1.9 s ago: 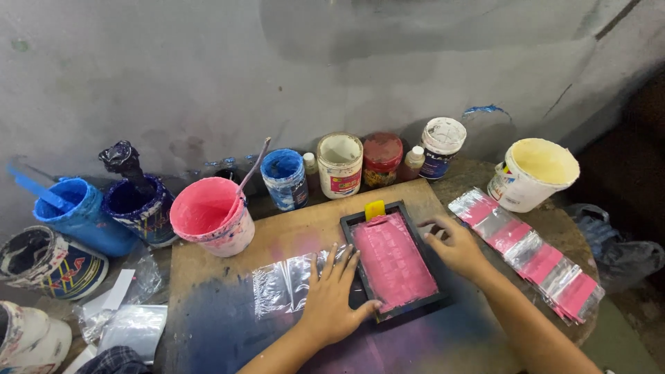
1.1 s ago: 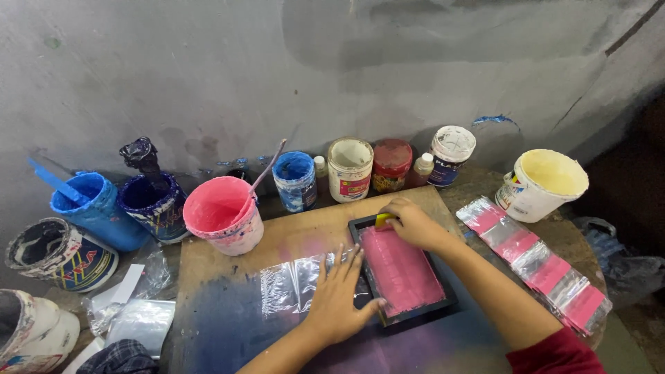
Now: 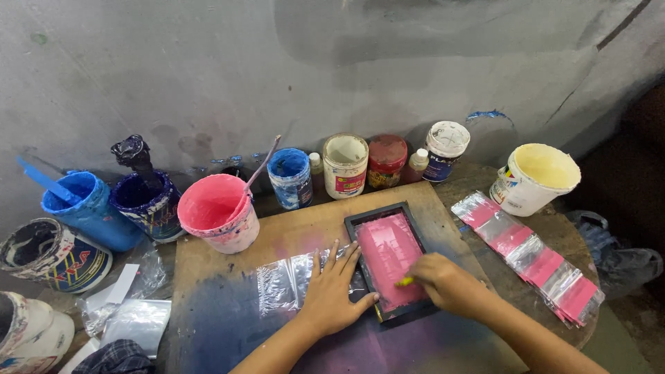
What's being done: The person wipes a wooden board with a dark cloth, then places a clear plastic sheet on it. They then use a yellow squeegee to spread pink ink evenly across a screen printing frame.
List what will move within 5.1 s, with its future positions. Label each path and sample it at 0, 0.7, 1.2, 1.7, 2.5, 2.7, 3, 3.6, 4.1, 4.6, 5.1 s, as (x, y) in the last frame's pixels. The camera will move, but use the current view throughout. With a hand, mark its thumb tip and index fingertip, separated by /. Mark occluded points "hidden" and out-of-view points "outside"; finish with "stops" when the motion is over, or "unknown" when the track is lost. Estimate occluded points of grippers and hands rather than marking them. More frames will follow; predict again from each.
small yellow squeegee: (406, 282) (369, 227) (388, 275) (390, 252) (405, 281) (411, 291) (399, 246) (391, 222) (415, 280) (395, 238) (404, 266)
left hand: (380, 295)/(360, 247) (380, 295)/(359, 247) (380, 295)/(359, 248) (381, 296)/(361, 248) (381, 297)/(359, 250) (381, 297)/(361, 250) (380, 292)/(359, 242) (388, 327)/(375, 272) (390, 329)/(374, 272) (389, 328)/(370, 275) (388, 329)/(369, 276)
right hand: (422, 277)/(402, 282) (386, 232)/(366, 225) (412, 274)/(384, 275) (406, 249)/(393, 257) (428, 282)/(400, 279) (433, 291)/(407, 290) (417, 246)/(400, 243) (400, 224)/(389, 221) (428, 280)/(413, 278) (405, 237)/(394, 237) (423, 266)/(401, 266)

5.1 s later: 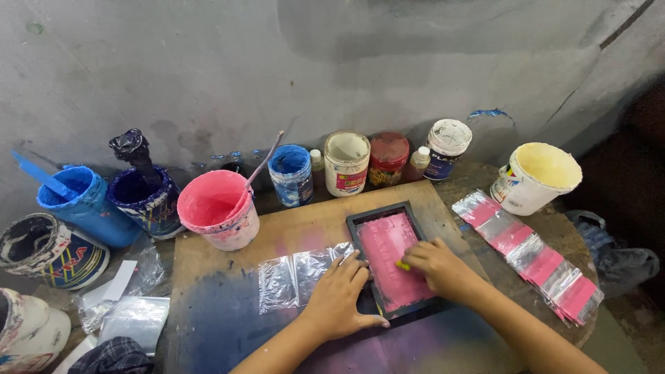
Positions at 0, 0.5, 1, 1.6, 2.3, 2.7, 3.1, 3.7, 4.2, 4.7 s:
small yellow squeegee: (404, 265) (405, 241) (400, 238) (414, 261) (395, 266) (398, 270) (368, 234) (397, 288) (376, 235) (406, 294)
right hand: (423, 265)/(400, 264) (418, 240)/(403, 244) (416, 235)/(400, 235) (429, 260)/(414, 261) (407, 265)/(390, 264) (416, 268)/(394, 276) (392, 238)/(363, 235) (415, 283)/(399, 293) (391, 234)/(369, 231) (422, 287)/(402, 298)

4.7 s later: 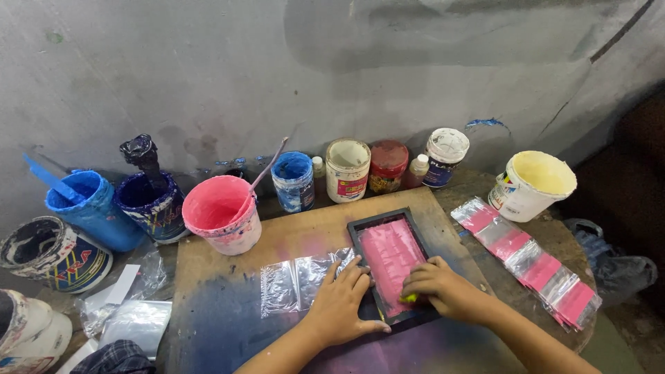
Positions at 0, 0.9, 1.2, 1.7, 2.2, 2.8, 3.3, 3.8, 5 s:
small yellow squeegee: (408, 298) (411, 285) (404, 252) (401, 251) (411, 265) (399, 240) (424, 287) (383, 248) (397, 249)
right hand: (424, 291)/(404, 301) (431, 284)/(405, 287) (420, 251)/(399, 255) (413, 249)/(397, 250) (424, 263)/(407, 270) (408, 241)/(397, 241) (428, 290)/(423, 296) (392, 250)/(379, 246) (408, 250)/(392, 250)

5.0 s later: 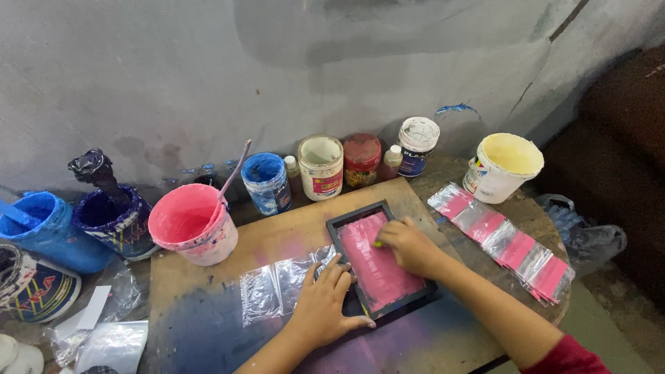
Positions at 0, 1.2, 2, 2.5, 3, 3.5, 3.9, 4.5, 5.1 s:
small yellow squeegee: (378, 243) (381, 267) (354, 230) (387, 298) (373, 219) (397, 265) (398, 260) (370, 250) (394, 257)
right hand: (389, 242)/(374, 244) (396, 267)/(378, 269) (366, 231)/(351, 232) (403, 294)/(384, 299) (375, 218)/(371, 224) (407, 262)/(393, 266) (413, 261)/(397, 269) (385, 247)/(367, 253) (409, 257)/(392, 267)

